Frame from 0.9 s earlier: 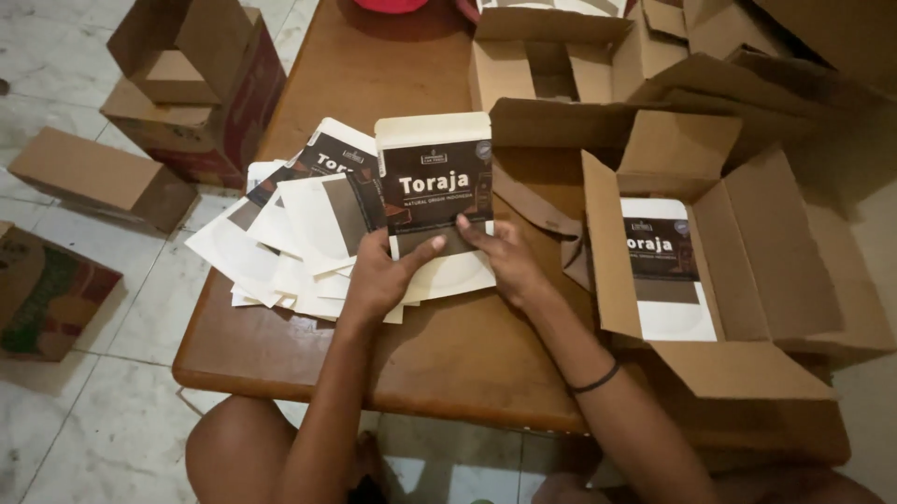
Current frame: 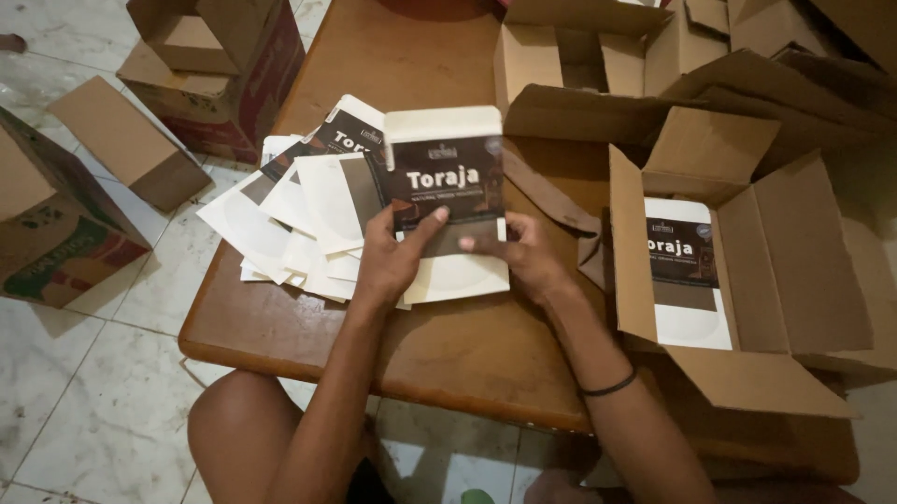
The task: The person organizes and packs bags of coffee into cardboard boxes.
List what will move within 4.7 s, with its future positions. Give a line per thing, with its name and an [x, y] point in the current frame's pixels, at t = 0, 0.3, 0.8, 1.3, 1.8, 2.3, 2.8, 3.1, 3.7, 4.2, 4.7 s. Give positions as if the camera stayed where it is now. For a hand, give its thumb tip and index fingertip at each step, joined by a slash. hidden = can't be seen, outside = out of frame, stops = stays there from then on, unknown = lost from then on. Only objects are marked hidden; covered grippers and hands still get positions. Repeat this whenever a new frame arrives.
stack of Toraja coffee pouches: [447, 203] [449, 184] [455, 171] [465, 156] [471, 153] [474, 139] [462, 132] [471, 134] [465, 147] [441, 174] [454, 186]
left hand: [454, 211]/[445, 211] [470, 231]/[453, 220] [468, 222]/[452, 219] [457, 210]/[451, 219] [449, 214]/[446, 229] [471, 216]/[454, 223] [472, 227]/[452, 217] [458, 221]/[450, 219] [471, 229]/[451, 225] [470, 248]/[443, 211] [468, 231]/[454, 220]
right hand: [449, 244]/[463, 229] [467, 222]/[476, 217] [467, 210]/[475, 211] [496, 186]/[486, 195] [478, 206]/[478, 214] [458, 218]/[476, 214] [489, 195]/[478, 207] [464, 222]/[475, 219] [472, 227]/[492, 202] [471, 234]/[480, 218] [472, 223]/[483, 228]

